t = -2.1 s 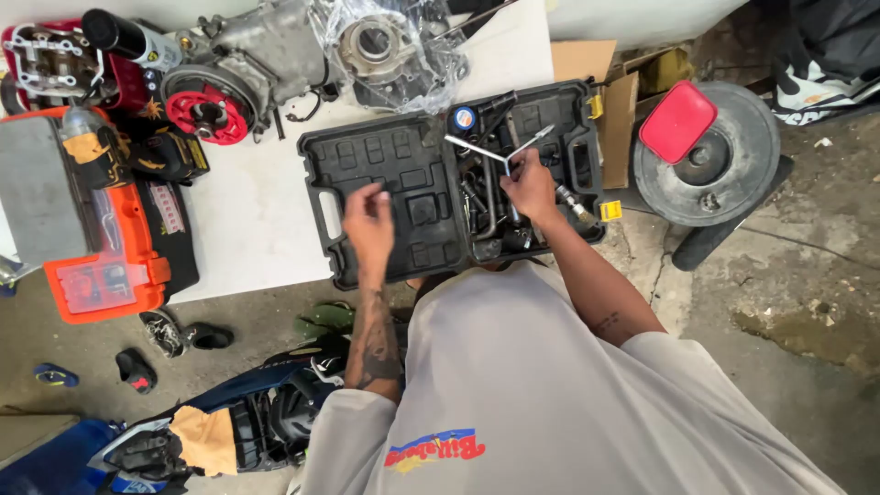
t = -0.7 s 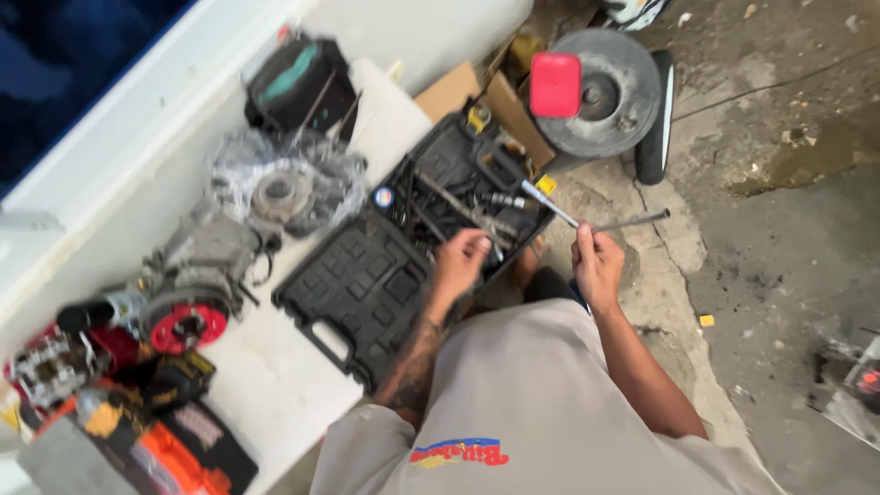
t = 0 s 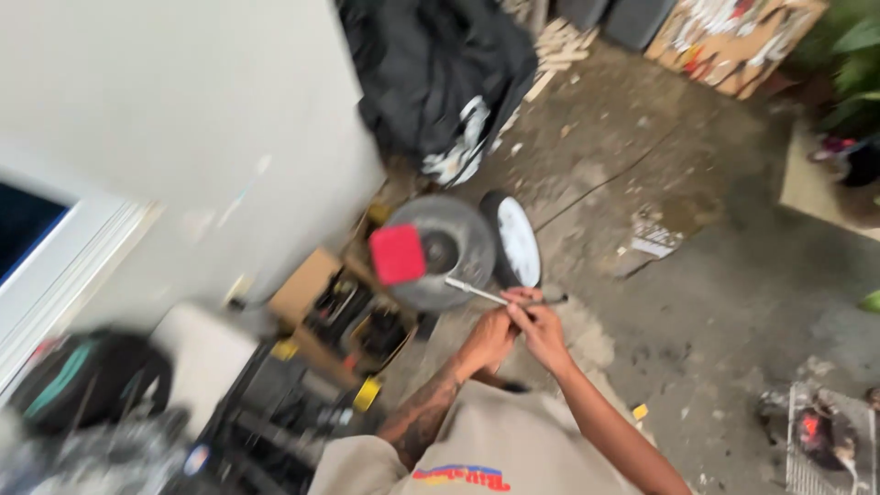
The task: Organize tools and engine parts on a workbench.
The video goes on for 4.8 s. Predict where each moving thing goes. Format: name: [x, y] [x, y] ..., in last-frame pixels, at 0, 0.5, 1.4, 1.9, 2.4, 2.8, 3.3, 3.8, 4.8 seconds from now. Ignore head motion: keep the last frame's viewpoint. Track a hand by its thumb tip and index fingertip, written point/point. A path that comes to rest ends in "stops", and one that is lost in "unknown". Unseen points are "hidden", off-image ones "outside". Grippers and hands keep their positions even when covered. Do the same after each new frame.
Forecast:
silver Y-shaped socket wrench: [509, 302] [619, 173] outside outside outside outside outside outside outside
left hand: [522, 324]/[528, 311] [608, 210]/[607, 207] outside outside outside outside outside outside outside
right hand: [512, 304]/[506, 298] [609, 210]/[608, 203] outside outside outside outside outside outside outside

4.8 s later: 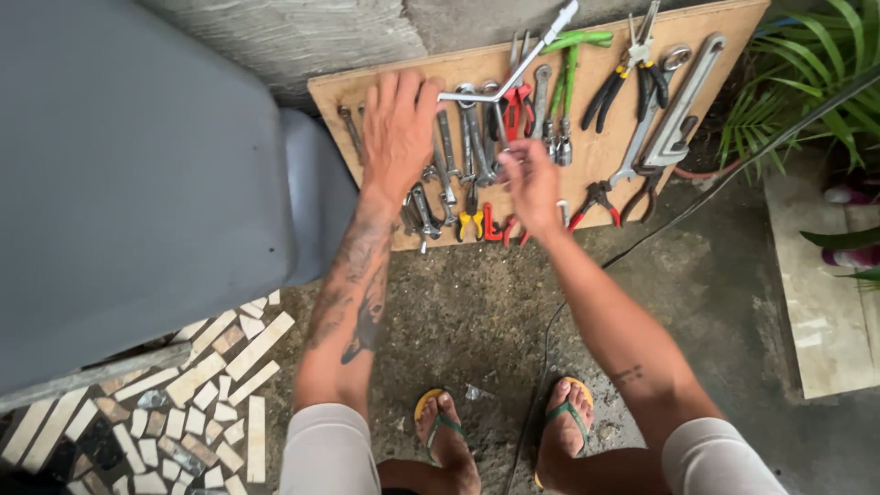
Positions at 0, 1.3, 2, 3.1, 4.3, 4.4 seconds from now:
silver Y-shaped socket wrench: [496, 98] [500, 64] [651, 71] [558, 115] hidden hidden
left hand: [445, 103]/[437, 83] [484, 74]/[481, 62] [628, 84]/[633, 69] [454, 240]/[466, 226] outside outside
right hand: [501, 155]/[507, 148] [489, 135]/[496, 127] [608, 138]/[620, 129] [472, 248]/[474, 252] outside outside

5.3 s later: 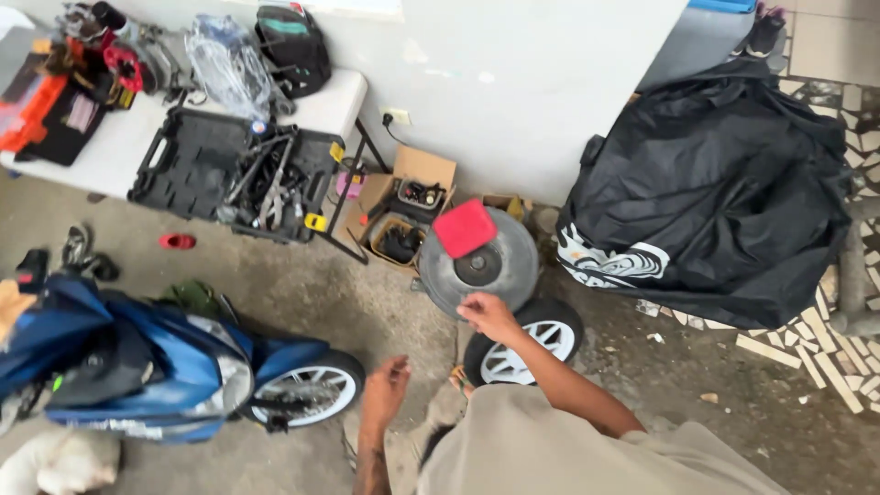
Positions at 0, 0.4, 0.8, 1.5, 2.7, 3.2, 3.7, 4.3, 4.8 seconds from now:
long plier-like metal holder tool: [275, 190] [275, 190] [275, 190] [275, 190] [303, 127] [298, 121] [234, 120] [165, 99] [169, 108]
small blue tape roll: [257, 129] [257, 129] [257, 129] [257, 129] [257, 129] [257, 129] [257, 129] [290, 90] [229, 87]
left hand: [409, 371]/[406, 359] [330, 259]/[332, 253] [256, 156]/[254, 163] [227, 116]/[230, 111] [231, 123]/[238, 121] [237, 122]/[241, 110] [221, 124]/[218, 124] [147, 100]/[141, 119] [159, 114]/[153, 122]
right hand: [459, 310]/[462, 309] [375, 241]/[381, 239] [322, 195]/[335, 205] [288, 143]/[299, 148] [283, 123]/[295, 121] [278, 118]/[289, 116] [205, 104]/[202, 88] [277, 88]/[285, 80] [208, 81]/[210, 72]

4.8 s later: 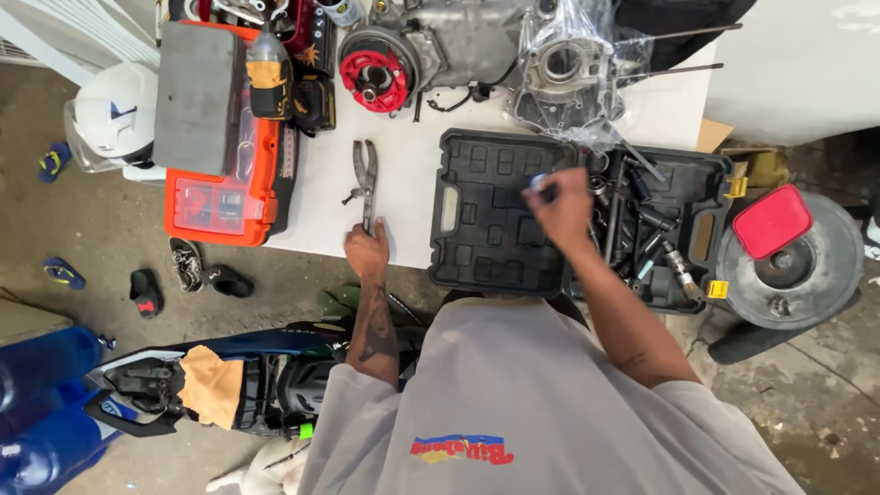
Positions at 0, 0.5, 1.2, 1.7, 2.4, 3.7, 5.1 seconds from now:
small blue tape roll: [540, 186] [414, 208] [411, 164] [409, 172] stops
dark toothbrush: [642, 161] [642, 161] [645, 162] [646, 145] [765, 236] hidden hidden
pale green marker with black cap: [646, 264] [646, 264] [646, 264] [646, 264] [646, 264] [646, 264] [652, 293]
left hand: [379, 220]/[364, 229] [420, 211]/[413, 201] [427, 179]/[420, 165] [485, 242]/[480, 231] [589, 253]/[587, 245] [609, 279]/[604, 269] [619, 270]/[618, 258]
right hand: [528, 193]/[548, 185] [429, 236]/[435, 206] [649, 192]/[664, 184] [663, 178]/[666, 173] [765, 234]/[768, 230] [727, 257]/[734, 256] [643, 287]/[664, 285]

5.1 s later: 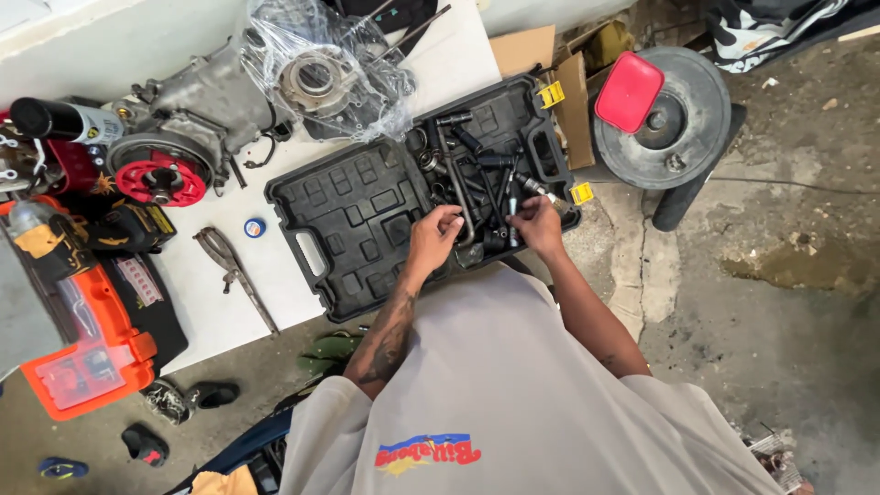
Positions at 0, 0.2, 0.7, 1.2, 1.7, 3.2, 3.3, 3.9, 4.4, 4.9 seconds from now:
pale green marker with black cap: [513, 220] [514, 215] [469, 217] [290, 233] [262, 255] [254, 271] stops
bunch of black metal rod tools: hidden hidden hidden hidden hidden [469, 189] [469, 204] [451, 194] [440, 197] [391, 217]
left hand: [461, 220]/[457, 208] [469, 219]/[466, 207] [467, 205]/[468, 195] [296, 234]/[284, 234] [266, 253]/[247, 252] [464, 205]/[423, 173] [470, 197]/[425, 152] [433, 153]/[432, 157] [418, 156]/[428, 160] [362, 176]/[378, 177]
right hand: [507, 217]/[525, 205] [511, 210]/[527, 204] [488, 212]/[492, 204] [485, 214]/[499, 202] [485, 216]/[499, 208] [500, 222]/[491, 206] [499, 231]/[489, 215] [478, 223]/[470, 211] [468, 231]/[462, 214] [418, 251]/[422, 215]

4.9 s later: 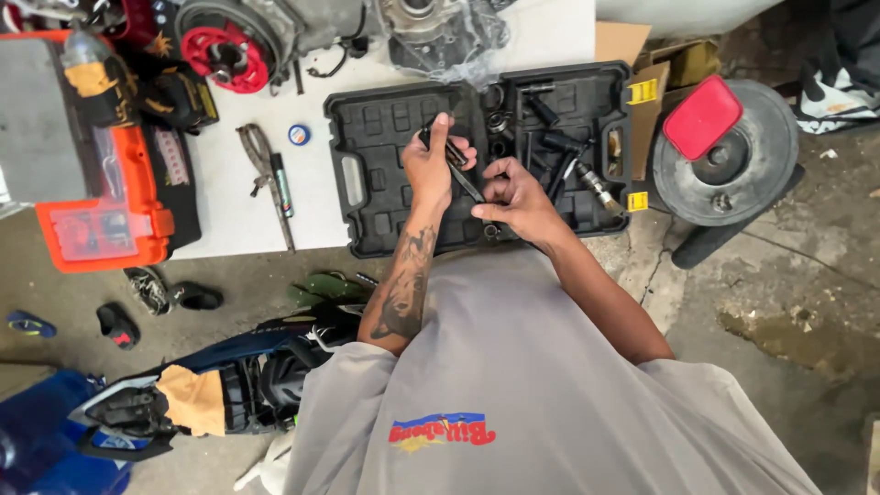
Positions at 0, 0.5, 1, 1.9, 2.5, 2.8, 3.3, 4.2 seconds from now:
bunch of black metal rod tools: [458, 169] [421, 181] [335, 184] [307, 188] [300, 197] stops
L-shaped steel socket handle: [520, 140] [520, 140] [520, 140] [522, 158] [542, 150] [551, 153] [548, 145] [548, 145]
left hand: [440, 117]/[453, 124] [376, 139]/[397, 136] [315, 187]/[316, 180] [316, 182]/[301, 171] [493, 182]/[491, 167] [515, 171]/[511, 162] [473, 166]/[474, 154] [478, 199]/[489, 190]
right hand: [475, 212]/[487, 177] [429, 221]/[441, 185] [370, 253]/[373, 209] [525, 197]/[539, 191] [555, 193]/[573, 182] [573, 195]/[591, 186] [528, 204]/[535, 192] [498, 222]/[498, 207]

